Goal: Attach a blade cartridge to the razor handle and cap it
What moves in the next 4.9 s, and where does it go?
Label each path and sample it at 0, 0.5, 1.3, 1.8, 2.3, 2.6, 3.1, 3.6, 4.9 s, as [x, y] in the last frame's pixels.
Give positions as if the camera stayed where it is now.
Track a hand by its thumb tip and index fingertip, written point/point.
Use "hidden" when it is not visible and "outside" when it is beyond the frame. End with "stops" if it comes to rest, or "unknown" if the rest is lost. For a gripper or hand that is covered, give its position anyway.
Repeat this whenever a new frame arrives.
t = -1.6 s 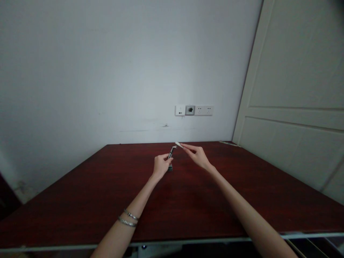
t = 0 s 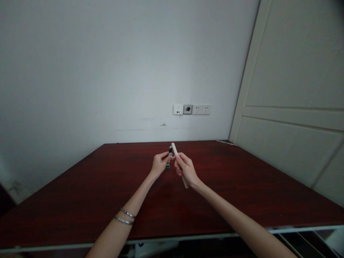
white toothbrush: hidden hidden [181, 158] [179, 159] [177, 162] [176, 163] [181, 175] [179, 172] [179, 172]
black and silver razor handle: [169, 154] [166, 153] [164, 152] [162, 150] [161, 150] [161, 150] [161, 150] [161, 152] [162, 153]
left hand: [172, 156]/[173, 156] [170, 155]/[170, 154] [167, 153]/[167, 152] [166, 151]/[165, 151] [165, 151]/[165, 151] [165, 150]/[164, 150] [165, 151]/[164, 151] [166, 152]/[165, 153] [165, 153]/[165, 154]
right hand: [176, 158]/[174, 162] [181, 151]/[177, 154] [177, 154]/[175, 154] [177, 159]/[176, 159] [178, 165]/[178, 166] [177, 165]/[178, 166] [175, 162]/[174, 163] [168, 165]/[167, 166] [168, 165]/[167, 166]

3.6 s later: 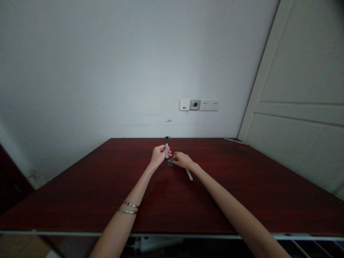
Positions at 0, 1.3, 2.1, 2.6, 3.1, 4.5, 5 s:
black and silver razor handle: [167, 148] [167, 149] [167, 149] [169, 150] [168, 149] [173, 156] [173, 156]
left hand: [171, 148]/[170, 148] [170, 149]/[170, 150] [171, 150]/[170, 149] [173, 152]/[172, 151] [173, 150]/[171, 150] [178, 162]/[175, 156] [178, 161]/[177, 155]
right hand: [173, 161]/[172, 162] [173, 161]/[172, 162] [178, 151]/[176, 153] [175, 151]/[173, 153] [178, 152]/[174, 150] [179, 146]/[177, 144] [178, 147]/[175, 144]

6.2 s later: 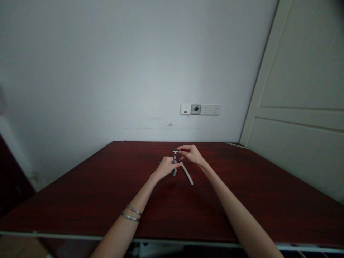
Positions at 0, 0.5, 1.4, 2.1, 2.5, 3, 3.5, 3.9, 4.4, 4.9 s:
black and silver razor handle: [175, 163] [172, 161] [169, 155] [165, 169] [167, 171] [166, 172] stops
green-striped razor blade cartridge: [176, 150] [173, 148] [170, 142] [165, 161] [166, 163] stops
green-striped razor blade cartridge: [160, 162] hidden hidden [159, 161] [161, 161] [161, 160] [163, 155] [171, 155] [173, 156] [172, 158]
left hand: [181, 164]/[178, 168] [179, 160]/[177, 164] [174, 152]/[174, 157] [159, 161]/[159, 161] [162, 162]/[162, 163] [160, 160]/[160, 163] [162, 156]/[163, 158] [169, 158]/[171, 159] [170, 156]/[171, 157] [172, 160]/[173, 159]
right hand: [179, 152]/[176, 151] [180, 149]/[177, 146] [169, 163]/[171, 167] [162, 177]/[167, 176] [163, 179]/[167, 178] [163, 176]/[168, 179] [176, 157]/[174, 159] [174, 156]/[173, 155] [175, 156]/[174, 155] [173, 158]/[170, 157]

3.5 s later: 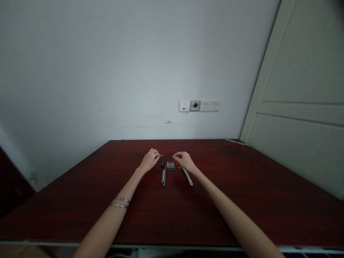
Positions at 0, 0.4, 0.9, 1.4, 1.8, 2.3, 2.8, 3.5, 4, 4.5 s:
green-striped razor blade cartridge: [161, 156] [169, 155] [171, 157] [169, 158] [166, 156] [169, 154] [171, 153] [172, 162] [172, 163] [171, 164]
left hand: [160, 156]/[161, 158] [167, 158]/[169, 159] [168, 156]/[169, 157] [170, 161]/[171, 159] [168, 155]/[167, 155] [169, 154]/[168, 154] [169, 155]/[169, 154] [167, 169]/[171, 158] [168, 170]/[171, 157] [170, 170]/[171, 156]
right hand: [174, 157]/[172, 159] [172, 156]/[171, 155] [174, 156]/[172, 154] [172, 158]/[168, 157] [173, 156]/[171, 155] [172, 157]/[170, 157] [174, 155]/[173, 153] [176, 162]/[174, 163] [176, 164]/[174, 164] [174, 165]/[173, 166]

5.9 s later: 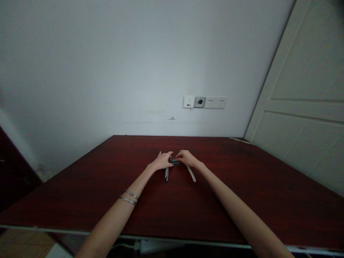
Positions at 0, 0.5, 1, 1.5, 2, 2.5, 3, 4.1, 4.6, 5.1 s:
green-striped razor blade cartridge: [175, 161] [175, 158] [175, 155] [175, 152] [173, 153] [174, 153] [174, 154] [175, 160] [175, 160] hidden
left hand: [173, 166]/[175, 154] [173, 166]/[175, 154] [173, 166]/[175, 154] [166, 148]/[167, 149] [172, 151]/[172, 155] [172, 154]/[171, 156] [172, 153]/[172, 156] [172, 166]/[173, 152] stops
right hand: [177, 160]/[175, 159] [175, 162]/[173, 162] [175, 161]/[174, 162] [177, 154]/[176, 153] [175, 154]/[173, 153] [175, 150]/[174, 152] [175, 152]/[174, 154] [176, 159]/[175, 160] stops

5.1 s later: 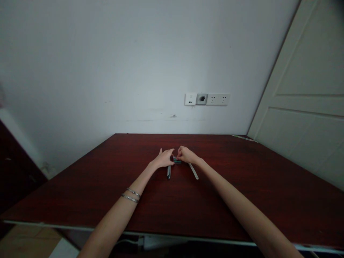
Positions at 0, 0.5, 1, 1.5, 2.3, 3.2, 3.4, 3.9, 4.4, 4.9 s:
black and silver razor handle: [169, 171] [169, 171] [168, 169] [171, 163] [225, 160] [226, 155] stops
clear plastic cartridge case: [177, 161] [177, 161] hidden hidden [177, 159] [198, 150] [201, 151] [218, 146] [231, 158] [231, 159]
green-striped razor blade cartridge: [167, 158] [167, 158] [167, 158] [170, 153] [219, 152] hidden hidden hidden [218, 151] [218, 151]
left hand: [174, 164]/[175, 150] [167, 147]/[168, 139] [159, 148]/[161, 143] [162, 155]/[163, 148] [176, 164]/[179, 152] [198, 156]/[199, 141] [202, 158]/[204, 142] [195, 148]/[194, 140] [180, 148]/[179, 143] [174, 149]/[173, 146]
right hand: [178, 158]/[178, 159] [175, 157]/[177, 158] [165, 171]/[169, 167] [172, 163]/[174, 164] [222, 161]/[227, 165] [207, 161]/[202, 147] [207, 161]/[203, 150] [223, 152]/[220, 145] [237, 163]/[231, 157] [218, 147]/[220, 150]

